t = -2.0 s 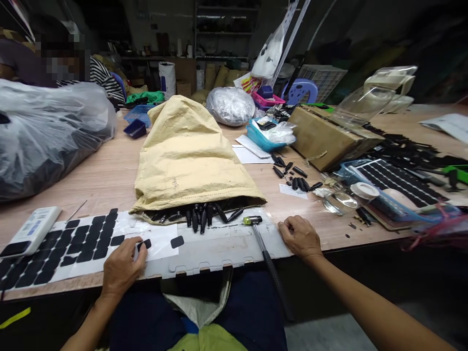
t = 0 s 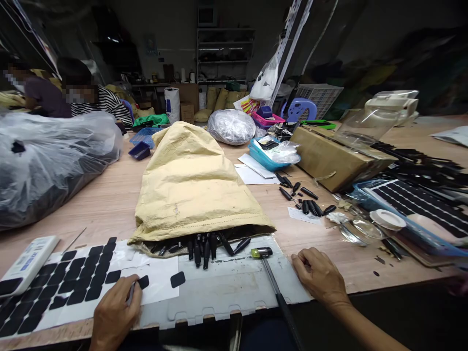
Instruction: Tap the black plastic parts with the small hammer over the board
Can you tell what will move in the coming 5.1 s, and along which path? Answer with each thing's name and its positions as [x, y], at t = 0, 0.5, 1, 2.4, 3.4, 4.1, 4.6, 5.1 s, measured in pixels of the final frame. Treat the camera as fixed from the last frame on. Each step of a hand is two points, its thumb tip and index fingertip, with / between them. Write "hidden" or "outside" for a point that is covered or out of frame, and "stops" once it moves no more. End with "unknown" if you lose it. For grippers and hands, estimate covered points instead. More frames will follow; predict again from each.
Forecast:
black tapered plastic part: hidden [192, 254] [192, 272] [203, 285] [201, 286] [198, 286] [209, 289] [196, 286]
black tapered plastic part: hidden hidden hidden [195, 257] [189, 257] [196, 267] [202, 273] [197, 267]
left hand: [135, 286]/[140, 281] [198, 254]/[192, 257] [190, 276]/[189, 272] [195, 284]/[191, 279] [189, 271]/[187, 270] [191, 294]/[192, 291] [200, 301]/[201, 297] [188, 294]/[188, 293]

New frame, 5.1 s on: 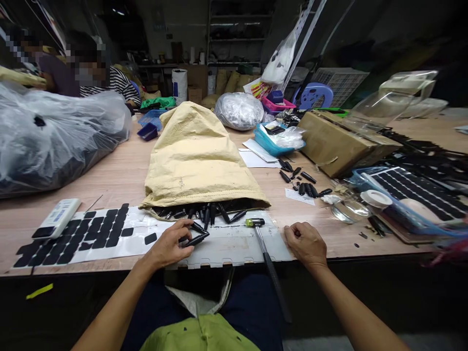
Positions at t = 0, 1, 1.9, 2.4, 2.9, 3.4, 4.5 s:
small hammer with yellow tip: [266, 256] [266, 256] [239, 264] [221, 269] [218, 270] [220, 268] [228, 271]
left hand: [189, 245]/[190, 244] [192, 253]/[193, 247] [199, 249]/[200, 240] [199, 249]/[199, 242] [199, 249]/[199, 242] [198, 250]/[200, 244] [194, 239]/[198, 241]
right hand: [289, 227]/[293, 236] [284, 236]/[284, 235] unknown

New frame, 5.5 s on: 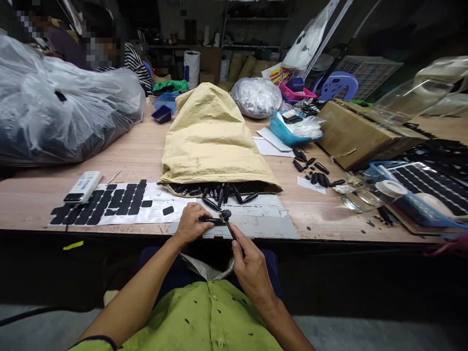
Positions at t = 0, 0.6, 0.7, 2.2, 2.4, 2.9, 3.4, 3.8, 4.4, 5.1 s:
small hammer with yellow tip: [236, 242] [236, 240] [238, 238] [234, 239] [234, 239] [228, 243] [238, 240] [252, 250] [249, 252] [243, 242]
black tapered plastic part: [213, 220] [214, 220] [214, 221] [211, 218] [212, 218] [213, 219] [213, 220] [221, 261] hidden hidden
black tapered plastic part: [211, 204] [211, 204] [211, 204] [211, 204] [211, 204] [211, 204] [211, 204] [211, 204] [212, 204] [213, 214]
left hand: [213, 224]/[212, 219] [212, 224]/[211, 216] [211, 223]/[212, 216] [209, 221]/[210, 216] [210, 222]/[211, 216] [212, 222]/[212, 218] [212, 223]/[212, 218] [213, 261]/[217, 256] [208, 207]/[212, 199] [211, 217]/[211, 212]
right hand: [235, 242]/[229, 224] [233, 240]/[228, 222] [237, 239]/[231, 221] [232, 239]/[227, 221] [231, 238]/[226, 220] [229, 243]/[222, 225] [236, 241]/[231, 223] [250, 250]/[246, 232] [248, 254]/[244, 235] [242, 243]/[238, 226]

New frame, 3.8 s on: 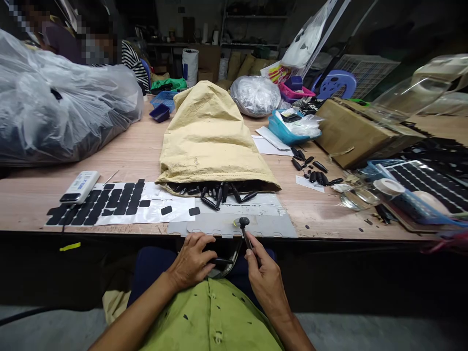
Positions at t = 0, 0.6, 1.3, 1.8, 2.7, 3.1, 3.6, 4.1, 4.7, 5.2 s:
small hammer with yellow tip: [251, 250] [248, 251] [242, 242] [234, 234] [229, 233] [234, 235] [229, 235] [228, 239] [246, 233] [254, 243]
black tapered plastic part: [209, 203] [210, 204] [211, 214] [211, 214] [210, 214] [211, 215] [209, 216] [209, 217] [213, 212] [212, 211]
left hand: [212, 260]/[215, 256] [207, 207]/[210, 199] [210, 217]/[209, 212] [209, 217]/[209, 211] [209, 219]/[211, 213] [209, 220]/[210, 212] [210, 220]/[210, 215] [209, 221]/[210, 216] [209, 211]/[208, 217] [204, 204]/[202, 218]
right hand: [248, 250]/[245, 232] [246, 254]/[243, 235] [240, 243]/[237, 226] [231, 234]/[227, 216] [227, 233]/[222, 215] [232, 234]/[227, 217] [227, 235]/[223, 217] [227, 238]/[221, 220] [243, 232]/[247, 218] [251, 233]/[257, 224]

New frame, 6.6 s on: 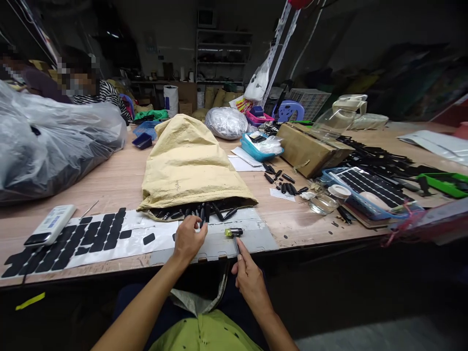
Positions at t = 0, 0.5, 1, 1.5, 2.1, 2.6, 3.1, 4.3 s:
small hammer with yellow tip: [239, 257] [240, 259] [240, 258] [240, 258] [239, 259] [219, 256] [215, 253] [218, 257]
black tapered plastic part: [202, 216] [199, 223] [195, 236] stops
left hand: [204, 226]/[203, 226] [198, 227]/[196, 226] [194, 240]/[196, 234] [193, 238]/[197, 232] [197, 237]/[197, 233] stops
right hand: [237, 255]/[237, 239] [238, 255]/[237, 239] [238, 257]/[238, 240] [238, 256]/[238, 240] [237, 256]/[240, 243] [218, 256]/[213, 239] [216, 256]/[208, 239] [221, 256]/[213, 240]

